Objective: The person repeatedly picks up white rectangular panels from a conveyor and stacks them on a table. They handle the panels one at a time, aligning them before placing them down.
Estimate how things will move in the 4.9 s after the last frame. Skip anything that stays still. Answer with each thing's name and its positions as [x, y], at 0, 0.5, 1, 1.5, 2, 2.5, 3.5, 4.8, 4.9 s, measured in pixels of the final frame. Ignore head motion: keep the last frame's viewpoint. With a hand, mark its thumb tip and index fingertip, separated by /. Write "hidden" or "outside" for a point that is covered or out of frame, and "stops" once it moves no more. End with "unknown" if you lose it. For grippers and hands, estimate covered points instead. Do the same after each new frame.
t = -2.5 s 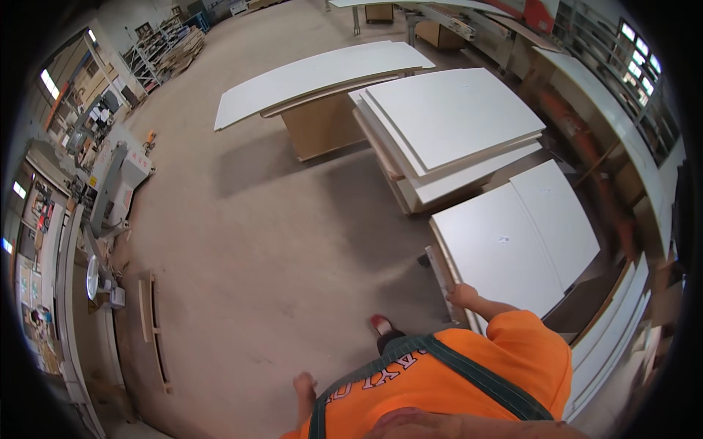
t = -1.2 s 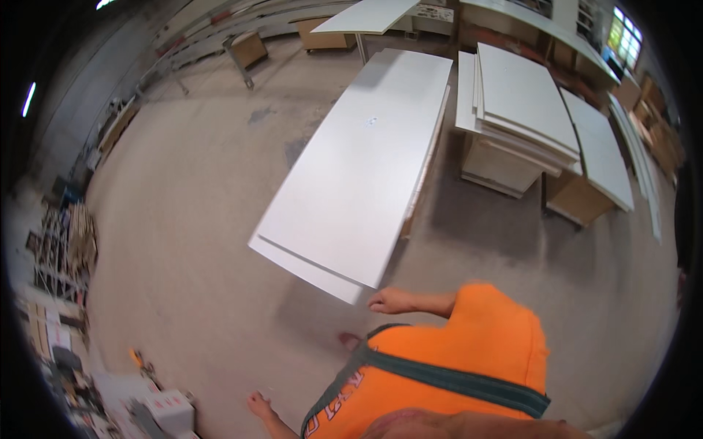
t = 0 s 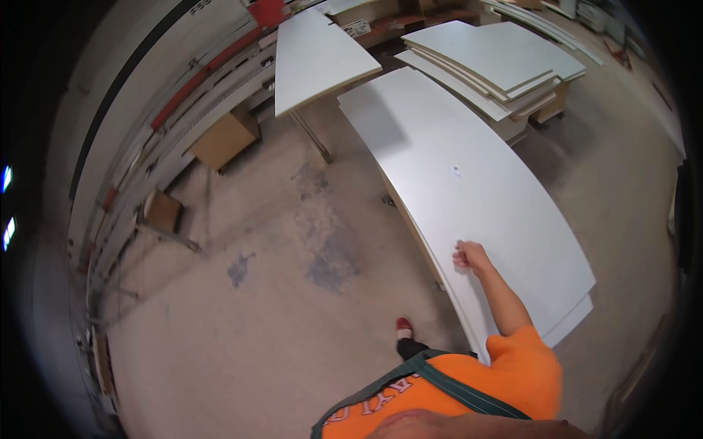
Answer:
large white notched panel: [313, 57] [313, 57] [320, 63] [329, 83] [364, 135] [368, 143] [402, 153] [471, 200] [466, 197]
left hand: [340, 408]/[342, 410] [269, 165]/[268, 173] [295, 98]/[302, 98] [308, 120]/[313, 122] [353, 189]/[364, 192] [345, 204]/[357, 206] [323, 157]/[337, 161] [395, 181]/[400, 189] [393, 176]/[399, 186]
right hand: [457, 242]/[456, 248] [361, 121]/[365, 129] [349, 87]/[353, 89] [383, 110]/[387, 113] [503, 230]/[500, 230] [527, 191]/[553, 196] [549, 214]/[549, 239] [587, 235]/[592, 250] [577, 223]/[580, 236]

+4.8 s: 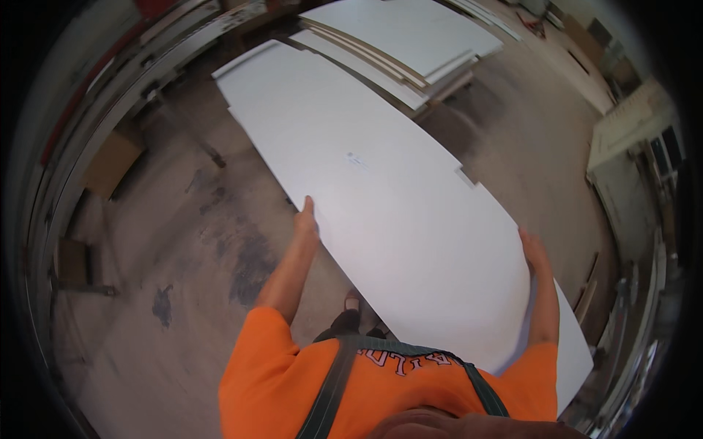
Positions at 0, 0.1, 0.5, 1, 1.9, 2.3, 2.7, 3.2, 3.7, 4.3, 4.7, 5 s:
large white notched panel: [401, 214] [393, 212] [416, 230] [390, 229] [389, 230] [393, 227] [386, 224] [377, 223] [377, 219] stops
left hand: [308, 197]/[314, 201] [304, 190]/[311, 197] [318, 212]/[305, 222] [344, 234]/[341, 240] [343, 252]/[337, 261] [345, 256]/[338, 258] [347, 259]/[339, 264] [346, 262]/[344, 266] [341, 264]/[340, 272] [297, 201]/[299, 201] [295, 204]/[298, 204] [291, 203]/[294, 202]
right hand: [521, 228]/[524, 237] [510, 218]/[511, 226] [482, 216]/[492, 211] [486, 209]/[495, 210] [490, 231]/[492, 233] [493, 231]/[494, 235] [493, 231]/[494, 234] [494, 230]/[497, 232] [493, 228]/[495, 232] [493, 228]/[496, 231] [492, 229]/[495, 232] [490, 234]/[492, 236]

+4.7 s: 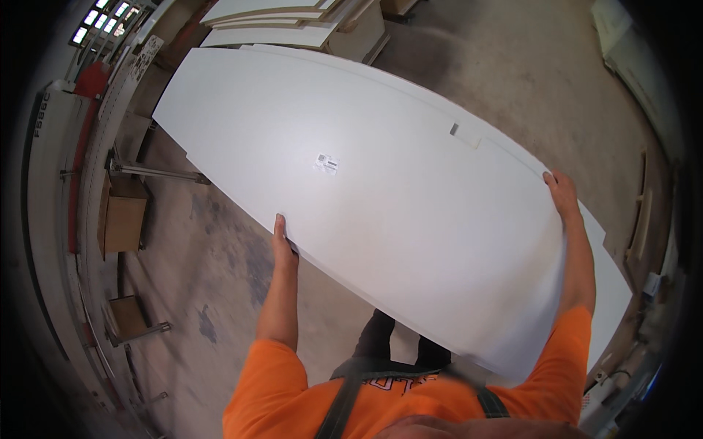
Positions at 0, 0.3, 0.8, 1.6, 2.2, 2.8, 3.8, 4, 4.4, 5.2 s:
large white notched panel: [387, 203] [387, 201] [408, 207] [399, 184] [393, 182] [398, 193] [493, 325] [493, 329] [214, 115] [214, 115]
left hand: [279, 217]/[287, 211] [273, 218]/[282, 211] [300, 238]/[312, 231] [358, 254]/[361, 249] [351, 254]/[350, 251] [340, 247]/[344, 241] [536, 351]/[530, 335] [537, 345]/[524, 335] [531, 347]/[511, 345] [596, 171]/[587, 176]
right hand: [545, 176]/[548, 178] [543, 185]/[546, 184] [557, 188]/[556, 192] [515, 131]/[503, 142] [535, 144]/[523, 151] [555, 172]/[566, 157] [584, 413]/[593, 405] [624, 364]/[631, 354] [635, 318]/[636, 311] [615, 64]/[610, 60]

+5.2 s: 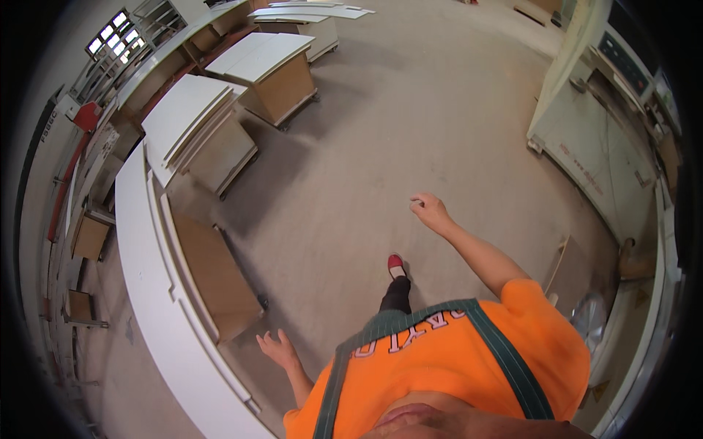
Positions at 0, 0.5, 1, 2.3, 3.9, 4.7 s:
left hand: [281, 327]/[268, 328] [323, 120]/[310, 119] [312, 66]/[302, 69] [255, 55]/[248, 58] [202, 80]/[204, 85] [131, 107]/[132, 110]
right hand: [416, 206]/[416, 199] [479, 182]/[480, 184] [408, 41]/[408, 44] [324, 18]/[325, 17] [177, 45]/[177, 48] [124, 99]/[126, 102]

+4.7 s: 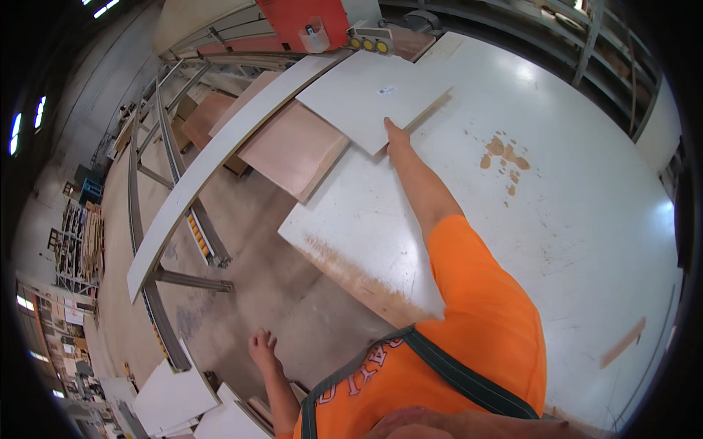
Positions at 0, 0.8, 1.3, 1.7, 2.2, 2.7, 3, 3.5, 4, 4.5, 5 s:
small square white panel: [373, 97] [366, 226] stops
long narrow white panel: [218, 151] [218, 151] [201, 179] [209, 203] [154, 311] outside hidden hidden hidden hidden hidden
left hand: [260, 331]/[260, 329] [171, 242]/[177, 246] [182, 233]/[184, 232] [180, 279]/[183, 275] [146, 372]/[142, 366] outside unknown
right hand: [387, 117]/[388, 125] [532, 251]/[551, 258] [273, 128]/[283, 124] [219, 178]/[230, 168] [173, 207]/[183, 195] [108, 414]/[90, 377] unknown

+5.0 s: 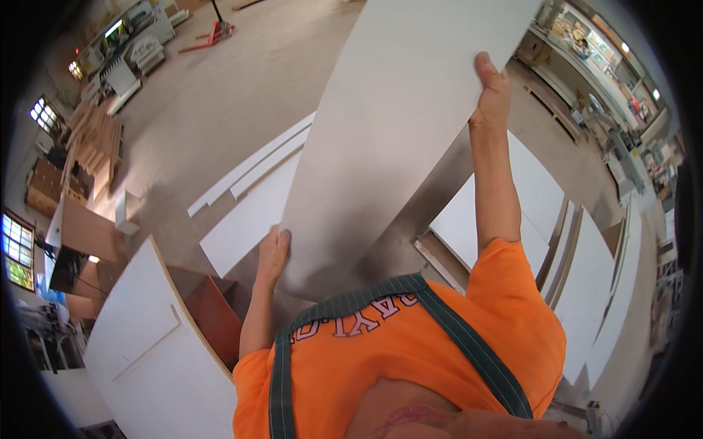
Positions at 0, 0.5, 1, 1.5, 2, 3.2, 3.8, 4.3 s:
long narrow white panel: [401, 110] [385, 106] [355, 110] [334, 115] [312, 184] outside stops
left hand: [280, 229]/[284, 236] [265, 191]/[265, 208] [259, 206]/[256, 222] [253, 201]/[248, 205] [294, 259]/[285, 255] outside outside outside
right hand: [481, 55]/[477, 45] [432, 110]/[437, 111] [387, 151]/[392, 153] [374, 152]/[373, 167] [377, 161]/[375, 146] outside outside outside

